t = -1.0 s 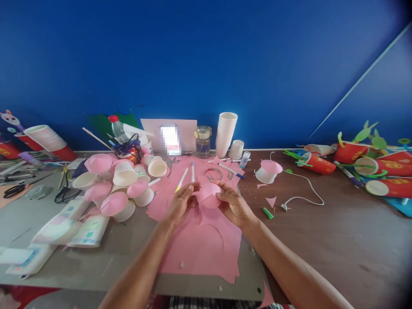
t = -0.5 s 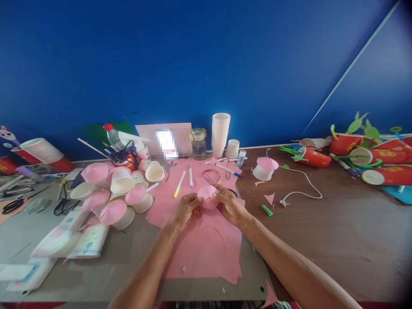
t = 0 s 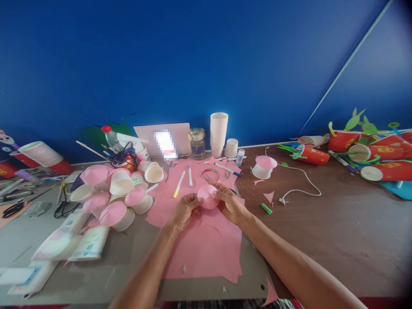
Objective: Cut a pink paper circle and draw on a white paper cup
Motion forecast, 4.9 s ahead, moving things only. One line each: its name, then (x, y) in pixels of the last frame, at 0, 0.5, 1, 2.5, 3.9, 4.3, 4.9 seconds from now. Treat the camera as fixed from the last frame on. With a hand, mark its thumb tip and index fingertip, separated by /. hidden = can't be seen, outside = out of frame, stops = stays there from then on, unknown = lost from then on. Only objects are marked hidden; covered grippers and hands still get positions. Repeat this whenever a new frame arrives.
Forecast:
pink paper circle shaped into a cone: (207, 197) (208, 197) (206, 197) (186, 188) stops
white paper cup: (219, 121) (219, 121) (219, 121) (219, 121) (218, 119) (196, 163) (202, 204)
left hand: (204, 198)/(198, 204) (202, 198)/(196, 204) (197, 195)/(192, 201) (184, 189)/(183, 188) (194, 198)/(197, 203) (197, 201)/(186, 179) (208, 210)/(202, 191)
right hand: (213, 192)/(211, 181) (214, 191)/(213, 183) (215, 189)/(216, 184) (220, 188)/(219, 182) (217, 115)/(219, 117) (209, 152)/(207, 157) (221, 188)/(220, 192)

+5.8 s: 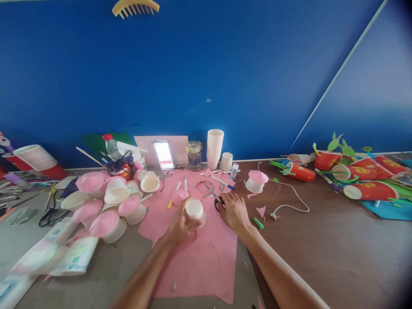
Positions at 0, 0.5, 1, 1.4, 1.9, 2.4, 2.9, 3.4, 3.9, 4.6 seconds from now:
white paper cup: (194, 212) (199, 216) (197, 217) stops
white marker with yellow end: (176, 191) (176, 191) (176, 191) (176, 191) (176, 191) (176, 191) (168, 181) (193, 188) (210, 208) (214, 209)
yellow marker cap: (170, 204) (170, 204) (170, 204) (170, 204) (168, 202) (166, 199) (164, 196) (184, 204) (189, 213) (193, 211)
left hand: (201, 219)/(194, 199) (205, 224)/(197, 202) (203, 222)/(197, 201) (186, 206)/(187, 199) (173, 198)/(176, 200) (171, 203)/(171, 197) (164, 196)/(167, 194) (183, 200)/(188, 204) (184, 206)/(191, 204) (193, 211)/(195, 214)
right hand: (221, 203)/(219, 198) (220, 200)/(219, 198) (217, 202)/(214, 197) (216, 203)/(213, 199) (214, 204)/(211, 200) (214, 205)/(212, 201) (216, 203)/(213, 199) (216, 201)/(211, 198) (216, 205)/(211, 206) (211, 212)/(206, 208)

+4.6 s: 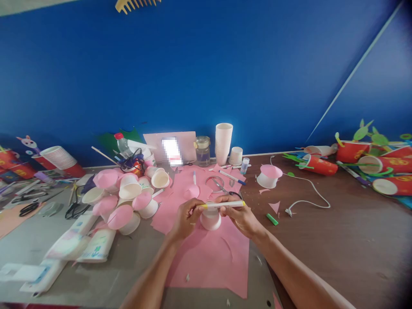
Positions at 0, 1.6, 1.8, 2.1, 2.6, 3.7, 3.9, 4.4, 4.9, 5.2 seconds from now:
white paper cup: (210, 218) (210, 218) (210, 218) (210, 218) (210, 215) (212, 208) (214, 209) (214, 209) stops
white marker with yellow end: (225, 204) (226, 205) (279, 178) (239, 190) (221, 200) (242, 199) (240, 200) stops
yellow marker cap: (203, 206) (205, 210) (153, 190) (184, 192) hidden hidden hidden hidden hidden hidden
left hand: (203, 206)/(205, 209) (204, 213)/(202, 212) (190, 202)/(192, 205) (184, 195)/(187, 191) (194, 199)/(196, 202) (206, 205)/(211, 201) (207, 206)/(213, 202) stops
right hand: (222, 207)/(216, 203) (224, 203)/(220, 205) (273, 179)/(273, 187) (241, 190)/(234, 182) (212, 215)/(211, 198) (232, 197)/(226, 199) (229, 199)/(221, 201) (224, 202)/(220, 201) (225, 202)/(220, 203) (224, 202)/(221, 204)

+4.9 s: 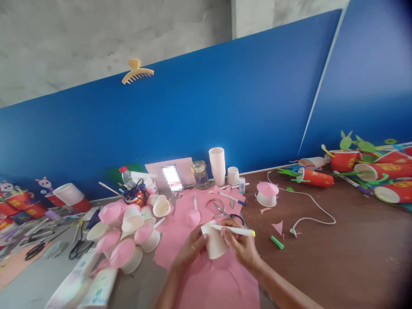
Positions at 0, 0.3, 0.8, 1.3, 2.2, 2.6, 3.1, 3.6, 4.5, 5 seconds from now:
white paper cup: (214, 239) (215, 240) (212, 236) (210, 229) (206, 232) (216, 240) (214, 238) stops
white marker with yellow end: (234, 230) (233, 230) (236, 227) (224, 245) (223, 237) (238, 233) (236, 236) stops
right hand: (223, 228)/(220, 229) (223, 228)/(221, 231) (228, 221)/(223, 217) (218, 241)/(211, 227) (217, 237)/(213, 221) (229, 229)/(222, 220) (226, 229)/(222, 229) (223, 231)/(221, 230) stops

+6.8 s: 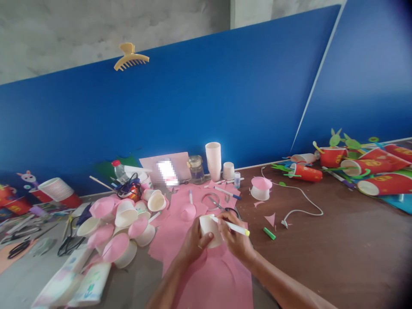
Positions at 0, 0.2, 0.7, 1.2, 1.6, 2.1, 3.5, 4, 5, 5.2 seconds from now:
white marker with yellow end: (232, 226) (232, 225) (232, 223) (234, 222) (234, 222) (230, 229) (233, 222) (235, 220) (231, 229) (227, 237)
right hand: (220, 219)/(219, 223) (221, 218)/(219, 223) (222, 216)/(220, 221) (223, 215)/(221, 221) (223, 216)/(223, 223) (219, 222)/(217, 228) (222, 215)/(222, 222) (225, 212)/(223, 220) (222, 223)/(213, 224) (217, 231)/(211, 226)

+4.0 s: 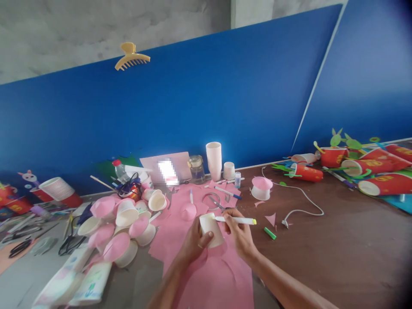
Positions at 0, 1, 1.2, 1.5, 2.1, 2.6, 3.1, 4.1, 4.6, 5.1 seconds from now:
white marker with yellow end: (236, 220) (232, 229) (228, 236) (227, 240) (228, 239) (230, 235) (230, 235) (232, 230) (234, 226) (233, 226)
right hand: (226, 212)/(224, 219) (223, 223)/(214, 224) (218, 230)/(212, 225) (215, 233)/(212, 231) (216, 231)/(213, 231) (219, 228)/(216, 230) (218, 227)/(215, 229) (220, 223)/(217, 227) (222, 218)/(221, 224) (222, 220)/(221, 227)

